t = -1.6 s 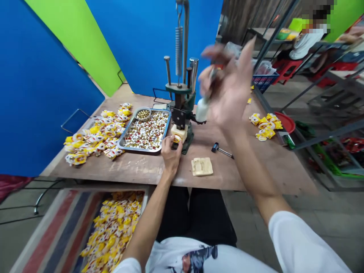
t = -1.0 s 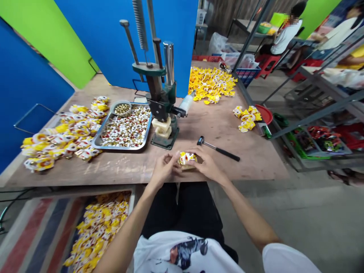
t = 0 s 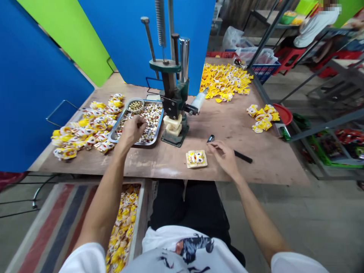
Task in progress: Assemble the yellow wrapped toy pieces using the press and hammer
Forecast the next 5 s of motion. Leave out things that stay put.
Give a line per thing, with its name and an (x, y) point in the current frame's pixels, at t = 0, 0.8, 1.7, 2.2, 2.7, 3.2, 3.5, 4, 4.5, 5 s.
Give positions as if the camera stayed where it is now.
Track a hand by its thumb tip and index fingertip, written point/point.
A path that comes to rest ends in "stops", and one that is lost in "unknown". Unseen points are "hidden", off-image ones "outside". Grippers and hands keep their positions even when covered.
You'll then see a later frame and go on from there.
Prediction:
black-handled hammer: (233, 152) (233, 152) (225, 155) (235, 153) stops
plastic-wrapped press lever: (198, 101) (198, 101) (198, 101) (198, 101) (198, 101) (198, 101) (198, 101) (198, 101) (185, 126) (199, 102)
yellow and white toy: (196, 157) (197, 159) (197, 158) (197, 157) (69, 129) hidden hidden hidden hidden hidden
yellow and white toy: hidden hidden hidden hidden hidden (183, 143) (177, 140) (171, 130) (171, 133) (171, 142)
left hand: (151, 127)/(150, 127) (191, 151)/(190, 150) (193, 153)/(189, 155) (199, 166)/(193, 154) (85, 126)/(68, 125) (176, 159)/(168, 142) (175, 149)/(169, 140) (174, 136)/(169, 131) (172, 137)/(171, 132) (170, 140)/(166, 144)
right hand: (210, 148)/(207, 147) (192, 152)/(193, 153) (221, 156)/(210, 147) (244, 129)/(247, 128) unknown

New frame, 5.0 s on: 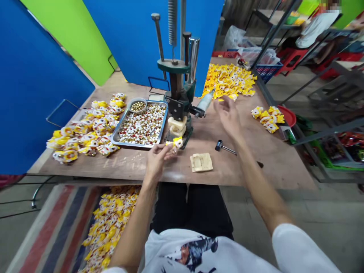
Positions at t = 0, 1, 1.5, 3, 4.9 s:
black-handled hammer: (235, 153) (235, 153) (235, 153) (244, 156) (240, 156)
yellow and white toy: (175, 143) (201, 160) (201, 160) (201, 159) hidden
left hand: (174, 142)/(169, 145) (143, 125)/(141, 126) (146, 128)/(141, 128) (196, 156)/(192, 155) (91, 123)/(73, 128)
right hand: (214, 96)/(213, 91) (218, 151)/(216, 149) (216, 152)/(214, 151) (216, 143)/(215, 140) (250, 112)/(258, 107)

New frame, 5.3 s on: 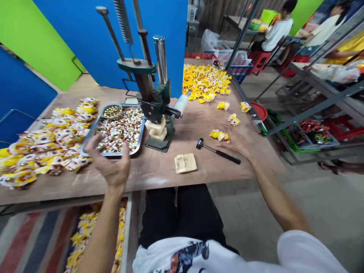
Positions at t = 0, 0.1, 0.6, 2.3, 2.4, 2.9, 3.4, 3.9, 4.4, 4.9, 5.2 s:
yellow and white toy: (224, 137) (226, 138) (187, 164) (151, 140) (158, 148) (186, 162) stops
left hand: (129, 146)/(101, 136) (153, 151)/(137, 138) (191, 172)/(183, 159) (158, 140)/(147, 140) (158, 146)/(150, 149) (184, 159)/(172, 159) (128, 138)/(126, 139) (134, 142)/(136, 144) (177, 159)/(178, 160) (179, 157)/(176, 158) (179, 157)/(175, 158)
right hand: (216, 141)/(220, 125) (220, 142)/(222, 129) (190, 169)/(188, 152) unknown

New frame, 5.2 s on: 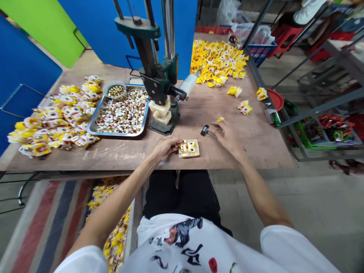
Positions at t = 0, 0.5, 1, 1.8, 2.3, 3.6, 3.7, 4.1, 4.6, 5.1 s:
black-handled hammer: (219, 137) (221, 133) (220, 142) (210, 143) stops
plastic-wrapped press lever: (188, 85) (188, 85) (188, 85) (188, 85) (188, 85) (169, 64) (174, 70) (187, 85) stops
yellow and white toy: (221, 120) (221, 120) (221, 120) (209, 126) (166, 133) (155, 118) (154, 117) (183, 147) (189, 149) (189, 149)
left hand: (182, 142)/(178, 143) (183, 142)/(178, 144) (187, 149)/(183, 143) (58, 105)/(34, 105) (174, 143)/(162, 134) unknown
right hand: (207, 131)/(206, 128) (216, 138)/(212, 126) (215, 139)/(209, 131) (210, 121)/(209, 117) (174, 128)/(175, 127) (138, 130)/(150, 119) unknown

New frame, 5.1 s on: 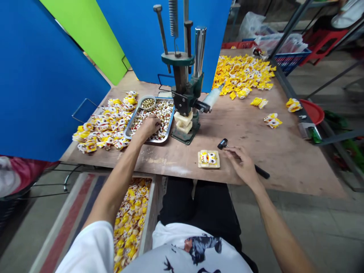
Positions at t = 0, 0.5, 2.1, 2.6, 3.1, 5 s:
black-handled hammer: (245, 159) (245, 159) (240, 153) (254, 151) stops
yellow and white toy: (208, 158) (208, 158) (209, 157) (208, 158) (97, 126) hidden
yellow and white toy: (272, 121) (272, 121) (272, 121) (272, 121) (249, 125) hidden
left hand: (159, 125)/(161, 127) (199, 151)/(198, 156) (203, 152)/(200, 152) (210, 166)/(205, 154) (111, 126)/(97, 124) unknown
right hand: (228, 154)/(224, 150) (203, 147)/(201, 148) (238, 157)/(229, 146) (248, 141)/(246, 136) (244, 126)/(251, 121) unknown

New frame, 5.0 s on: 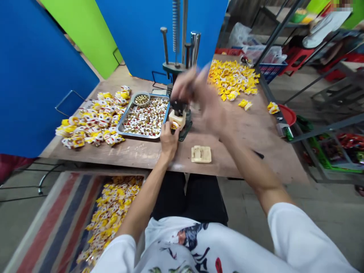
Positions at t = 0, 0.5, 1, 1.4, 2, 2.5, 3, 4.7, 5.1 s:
black-handled hammer: (256, 153) (256, 153) (256, 153) (256, 153) (256, 153) (256, 153) (256, 153) (237, 143) (242, 144)
yellow and white toy: hidden (194, 144) (206, 149) (202, 150) (200, 151) (203, 153) (205, 153) (204, 150) (94, 127)
yellow and white toy: (245, 105) (245, 105) (245, 105) (245, 105) (245, 105) (245, 105) (245, 105) (245, 105) (233, 111)

